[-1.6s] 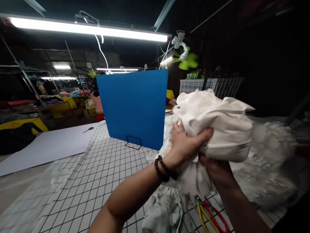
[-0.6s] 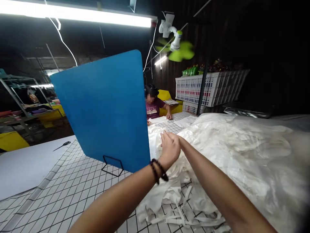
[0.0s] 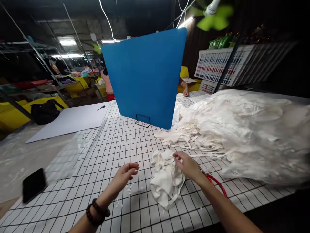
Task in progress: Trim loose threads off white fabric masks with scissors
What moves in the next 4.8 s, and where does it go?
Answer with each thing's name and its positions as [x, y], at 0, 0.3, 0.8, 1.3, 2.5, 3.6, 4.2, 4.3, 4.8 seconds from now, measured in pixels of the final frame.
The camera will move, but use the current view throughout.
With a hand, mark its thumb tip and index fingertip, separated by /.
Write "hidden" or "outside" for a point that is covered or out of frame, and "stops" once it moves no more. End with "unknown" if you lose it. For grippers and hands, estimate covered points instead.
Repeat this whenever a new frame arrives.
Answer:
scissors with red and yellow handles: [213, 181] [213, 181] [213, 181] [213, 181] [213, 181] [213, 181] [206, 182] [206, 181] [147, 173]
white fabric mask with straps: [164, 161] [149, 156] [139, 168] [141, 176] [105, 158] [126, 163] [128, 163] [127, 162] [121, 164]
left hand: [137, 168]/[139, 167] [136, 178]/[138, 175] [133, 169]/[130, 161] [130, 160]/[129, 165] [86, 138]/[87, 140] [144, 188]/[149, 194] [137, 186]/[141, 191] [134, 185]/[137, 189] [120, 182]/[122, 190]
right hand: [176, 160]/[172, 158] [152, 149]/[153, 149] [150, 177]/[146, 176] [131, 163]/[136, 163] [161, 158]/[165, 158] [148, 228]/[140, 232] [208, 185]/[212, 188] [207, 187]/[212, 190] [143, 180]/[151, 174]

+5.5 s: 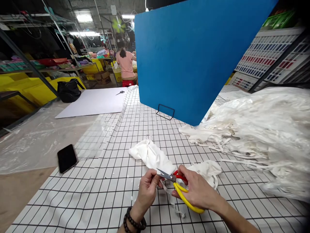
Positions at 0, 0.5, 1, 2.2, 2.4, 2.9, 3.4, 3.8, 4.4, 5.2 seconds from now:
scissors with red and yellow handles: [178, 183] [181, 185] [182, 188] [187, 183] [182, 165] [149, 144] [139, 191] [173, 176] [175, 177] [190, 194]
white fabric mask with straps: [151, 156] [153, 157] [153, 158] [153, 164] [153, 166] [151, 175] [145, 190] [154, 193] [166, 188] [163, 181]
left hand: [161, 174]/[162, 178] [164, 176]/[165, 180] [164, 178]/[165, 182] [160, 180]/[162, 185] [157, 183]/[159, 189] [144, 189]/[147, 200] [148, 155]/[151, 167] [156, 167]/[160, 173] [158, 174]/[162, 180] [162, 177]/[165, 190]
right hand: [173, 193]/[181, 181] [174, 193]/[181, 182] [176, 193]/[183, 185] [179, 186]/[184, 181] [172, 164]/[183, 162] [148, 141]/[149, 140] [151, 171]/[150, 174] [162, 168]/[169, 163] [161, 172]/[169, 163] [176, 187]/[185, 178]

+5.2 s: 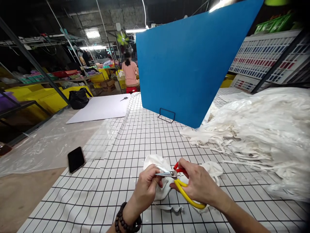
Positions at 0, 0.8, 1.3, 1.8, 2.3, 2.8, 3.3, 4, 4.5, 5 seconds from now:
scissors with red and yellow handles: [179, 179] [180, 183] [199, 169] [211, 159] [226, 147] [270, 158] [245, 228] [204, 195] [195, 185] [202, 191]
white fabric mask with straps: [159, 172] [159, 171] [161, 177] [154, 165] [145, 144] stops
white fabric mask with straps: [208, 177] [208, 177] [208, 177] [208, 177] [223, 190] [229, 185] [222, 185] [208, 177] [207, 171] [202, 170]
left hand: [161, 173]/[163, 185] [163, 176]/[166, 185] [156, 171]/[158, 177] [151, 158]/[151, 154] [202, 189]/[198, 171] [177, 160]/[179, 156] [194, 183]/[201, 194] [186, 185]/[184, 191] [188, 180]/[188, 188] [186, 180]/[187, 186]
right hand: [174, 183]/[182, 174] [175, 185]/[185, 179] [189, 172]/[197, 170] unknown

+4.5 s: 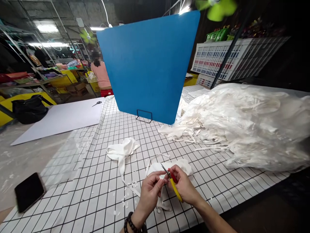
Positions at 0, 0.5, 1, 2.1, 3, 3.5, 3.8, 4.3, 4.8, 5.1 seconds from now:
scissors with red and yellow handles: [171, 181] [178, 184] [176, 186] [183, 165] [184, 150] [194, 150] [196, 145] [167, 132] [184, 148] [181, 162]
white fabric mask with straps: [167, 170] [166, 170] [166, 172] [166, 178] [169, 169] [176, 170] [176, 170] [172, 176] [166, 188] [159, 192]
left hand: [164, 178]/[165, 186] [163, 178]/[165, 184] [163, 180]/[164, 186] [164, 193]/[164, 201] [167, 197]/[172, 207] [170, 180]/[168, 184] [151, 173]/[154, 171] [178, 184]/[172, 199] [165, 161]/[173, 166] [153, 164]/[157, 171]
right hand: [166, 181]/[172, 175] [173, 191]/[181, 181] [172, 190]/[179, 181] [174, 166]/[183, 164] [175, 156]/[177, 151] [185, 154]/[187, 151] [186, 147]/[189, 147] [162, 137]/[169, 132] [172, 156]/[178, 149] [170, 170]/[177, 160]

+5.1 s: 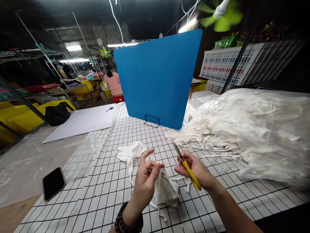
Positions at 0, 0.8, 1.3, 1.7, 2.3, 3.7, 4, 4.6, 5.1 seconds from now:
scissors with red and yellow handles: [186, 165] [180, 181] [178, 183] [177, 185] [192, 171] [182, 204] [225, 152] [204, 149] [184, 176]
white fabric mask with straps: [163, 188] [166, 192] [165, 193] [164, 195] [158, 182] [136, 161] stops
white fabric mask with straps: hidden hidden hidden hidden hidden [209, 166] [212, 162] [193, 172] [172, 178]
left hand: [159, 164]/[163, 171] [161, 175]/[165, 179] [160, 176]/[165, 180] [160, 177]/[164, 183] [139, 155]/[142, 157] [204, 179]/[205, 182] [202, 170]/[202, 175] [186, 162]/[192, 169] [160, 166]/[167, 174]
right hand: [175, 171]/[182, 163] [177, 186]/[182, 177] [176, 187]/[182, 181] [173, 188]/[183, 184] [184, 173]/[195, 172] [184, 209]/[186, 200] [217, 148]/[219, 148] [201, 151]/[206, 150] [178, 177]/[184, 175]

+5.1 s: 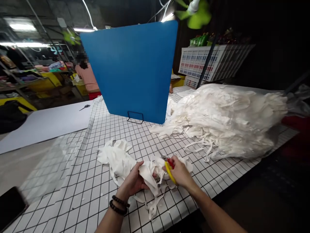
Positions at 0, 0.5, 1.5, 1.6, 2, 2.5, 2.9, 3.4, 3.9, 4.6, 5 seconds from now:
scissors with red and yellow handles: [169, 167] [192, 135] [164, 139] [165, 146] [169, 147] [158, 153] [174, 180] [169, 184] [169, 185] [179, 162] [149, 155]
white fabric mask with straps: [157, 172] [162, 164] [155, 161] [156, 166] [157, 169] [155, 172] [156, 169] [154, 168] [155, 168] [156, 172] [155, 175]
left hand: [145, 163]/[152, 169] [132, 172]/[136, 173] [141, 156]/[136, 166] [146, 162]/[144, 172] [154, 177]/[160, 180] [145, 179]/[152, 185] [150, 174]/[156, 179] [150, 176]/[155, 185] [151, 178]/[156, 186] [147, 177]/[152, 184] [135, 181]/[138, 191]
right hand: [163, 169]/[168, 167] [183, 139]/[188, 136] [159, 143]/[165, 137] [159, 147]/[165, 142] [163, 150]/[168, 144] [153, 162]/[158, 155] [168, 195]/[176, 178] [163, 197]/[172, 180] [164, 195]/[173, 182] [169, 168]/[175, 165] [149, 160]/[152, 153]

